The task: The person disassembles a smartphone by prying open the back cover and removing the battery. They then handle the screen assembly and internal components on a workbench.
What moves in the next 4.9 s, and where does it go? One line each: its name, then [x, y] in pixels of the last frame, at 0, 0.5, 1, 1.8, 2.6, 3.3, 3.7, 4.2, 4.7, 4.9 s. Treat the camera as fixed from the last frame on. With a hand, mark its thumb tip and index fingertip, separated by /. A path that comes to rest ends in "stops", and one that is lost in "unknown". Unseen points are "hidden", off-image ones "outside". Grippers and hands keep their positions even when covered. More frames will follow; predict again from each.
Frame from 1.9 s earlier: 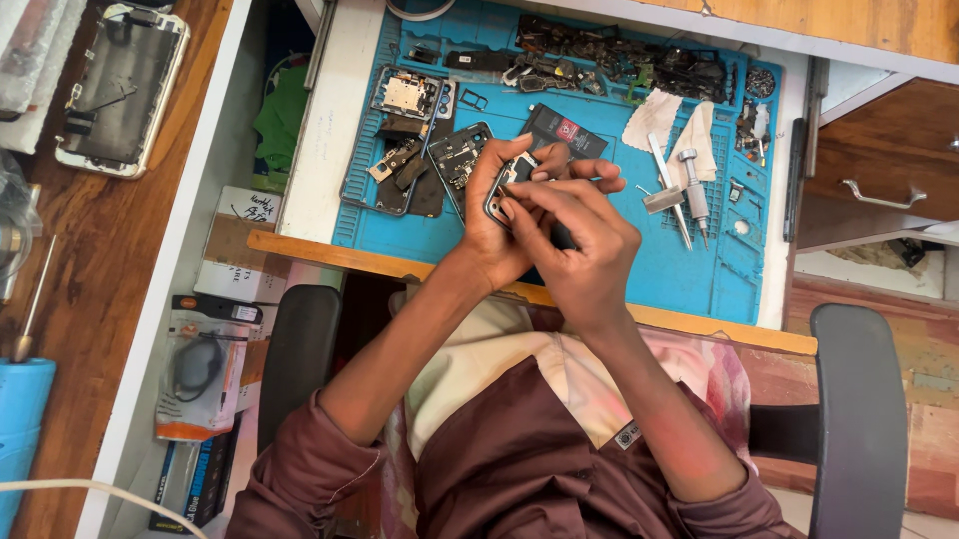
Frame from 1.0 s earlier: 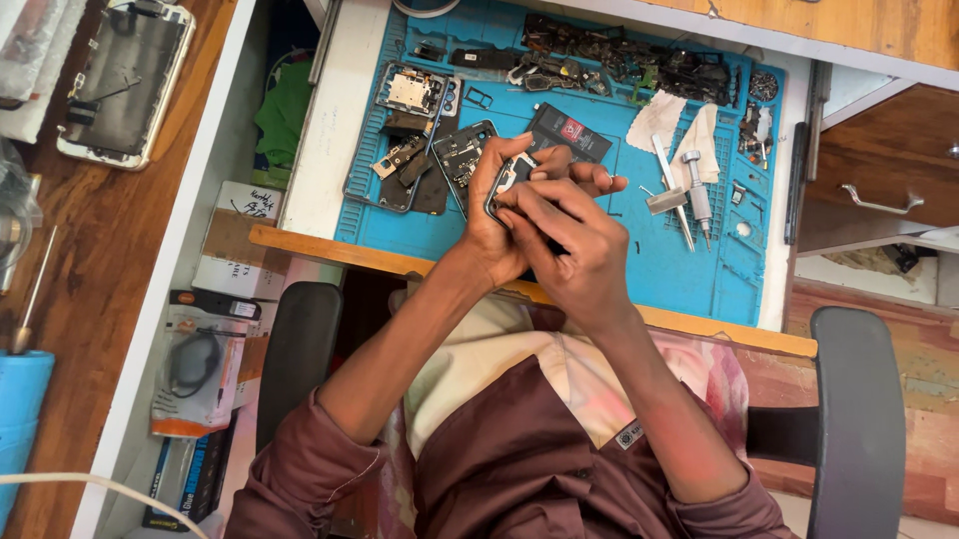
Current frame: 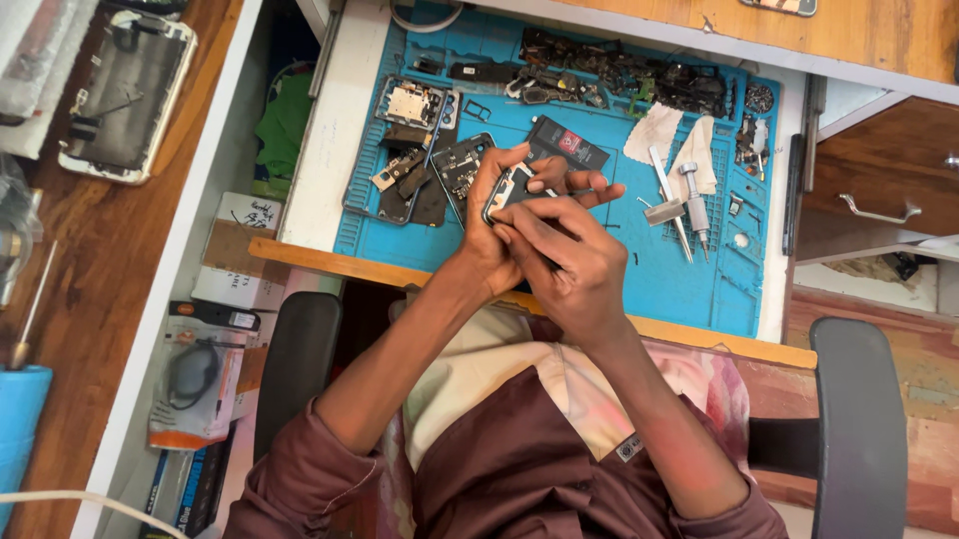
silver phone frame with black center panel: [539, 220] [550, 230] [549, 231] [552, 230] [551, 234] [549, 231] [547, 229] [547, 229] [551, 233] [554, 234]
left hand: [515, 144]/[528, 197] [520, 149]/[537, 199] stops
right hand: [509, 230]/[509, 208] [522, 214]/[529, 194] [519, 217]/[526, 197] [524, 213]/[531, 193] [520, 216]/[526, 195] [523, 212]/[530, 193] [519, 212]/[525, 191] [517, 217]/[523, 197] [521, 227]/[523, 205] [527, 218]/[532, 198]

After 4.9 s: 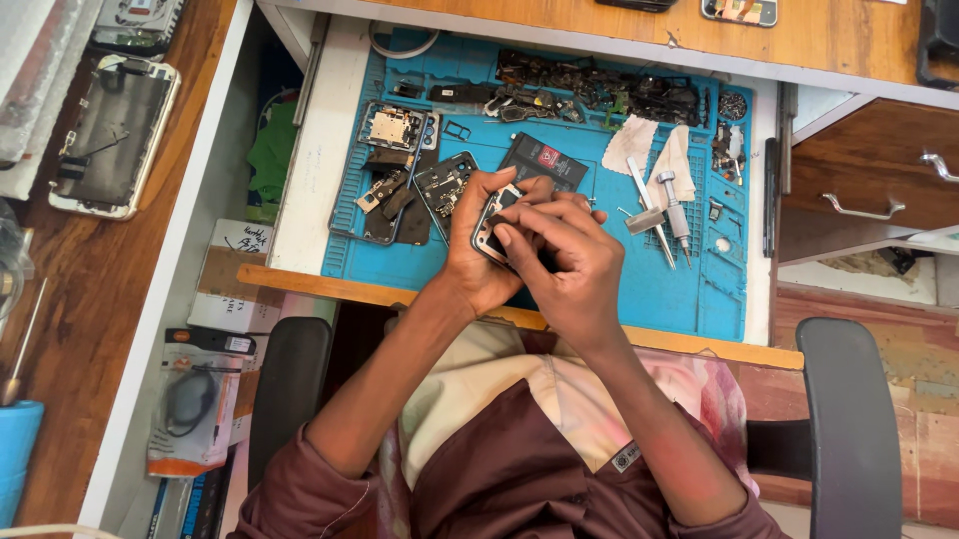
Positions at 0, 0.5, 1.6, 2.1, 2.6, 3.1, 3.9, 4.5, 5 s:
silver phone frame with black center panel: [532, 247] [524, 243] [523, 241] [525, 246] [526, 251] [523, 249] [523, 240] [534, 207] [499, 221]
left hand: [501, 169]/[519, 211] [495, 165]/[511, 214] [498, 162]/[512, 214] [505, 167]/[521, 220] [505, 169]/[516, 221] [501, 166]/[514, 218] [486, 152]/[496, 209] [486, 177]/[482, 133] [473, 148]/[528, 136]
right hand: [504, 233]/[508, 213] [490, 250]/[492, 229] [486, 252]/[487, 230] [508, 251]/[491, 236] [492, 246]/[497, 228] [488, 246]/[492, 225] [534, 218]/[531, 204] [665, 188]/[643, 191] [642, 192]/[638, 166]

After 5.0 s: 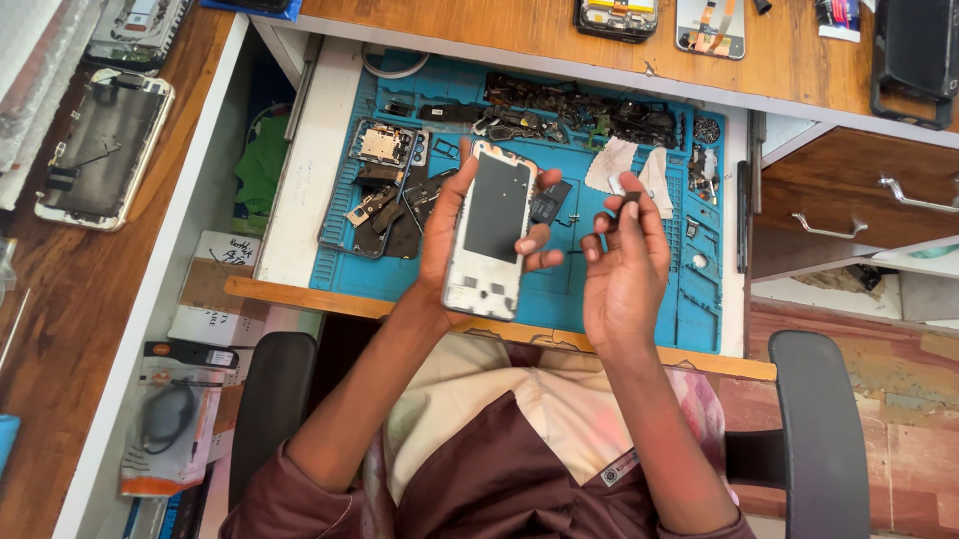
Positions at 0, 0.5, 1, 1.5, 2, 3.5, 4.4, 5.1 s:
silver phone frame with black center panel: [491, 231] [533, 259] [534, 260] [533, 259] [533, 257] [531, 260] [531, 269] [534, 270]
small dark scraper blade: [631, 198] [565, 185] [550, 179] [545, 178] [549, 176] [534, 182] [527, 192] [543, 184]
left hand: [468, 158]/[521, 148] [514, 178]/[577, 190] [513, 181]/[570, 208] [515, 180]/[569, 205] [516, 181]/[568, 207] [518, 182]/[570, 215] [513, 184]/[573, 216] [515, 186]/[576, 203]
right hand: [630, 205]/[627, 180] [568, 201]/[575, 179] [553, 193]/[563, 174] [550, 192]/[558, 171] [554, 191]/[562, 171] [539, 193]/[544, 173] [533, 204]/[539, 183] [545, 197]/[556, 174]

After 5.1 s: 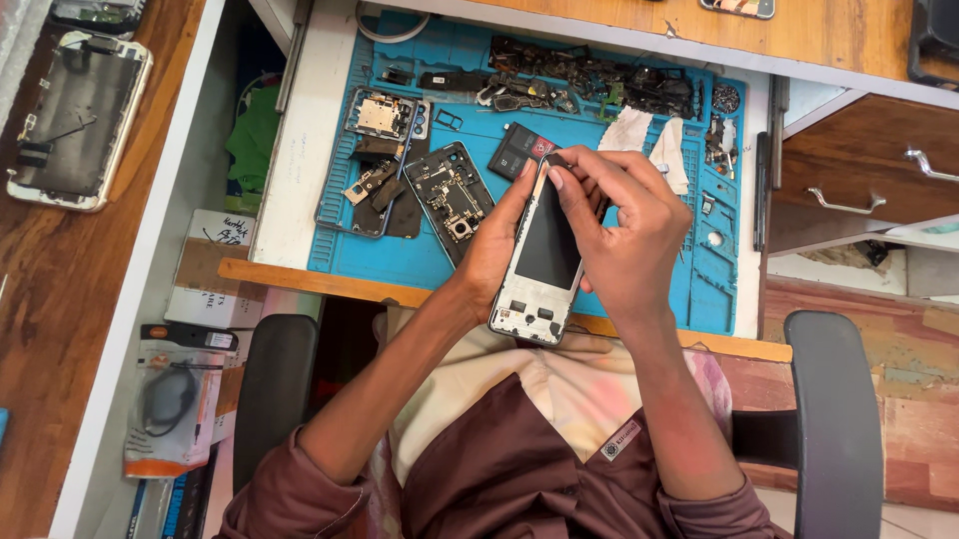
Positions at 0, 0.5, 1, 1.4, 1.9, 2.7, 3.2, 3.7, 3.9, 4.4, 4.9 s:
small dark scraper blade: [556, 160] [559, 158] [549, 167] [550, 174] [559, 168] [560, 172] [551, 178] [558, 171] [552, 173] [550, 180] [547, 180]
left hand: [524, 163]/[589, 181] [524, 164]/[593, 180] [524, 166]/[590, 194] [527, 168]/[591, 208] [530, 163]/[594, 200] [530, 175]/[590, 215] [528, 175]/[585, 216] [529, 176]/[586, 208] stops
right hand: [558, 174]/[570, 150] [560, 172]/[571, 149] [553, 179]/[560, 153] [554, 184]/[558, 160] [563, 179]/[571, 158] [564, 183]/[572, 161] [558, 185]/[563, 163] [560, 181]/[566, 160] [557, 184]/[562, 163] [556, 189]/[560, 170] [554, 189]/[557, 170]

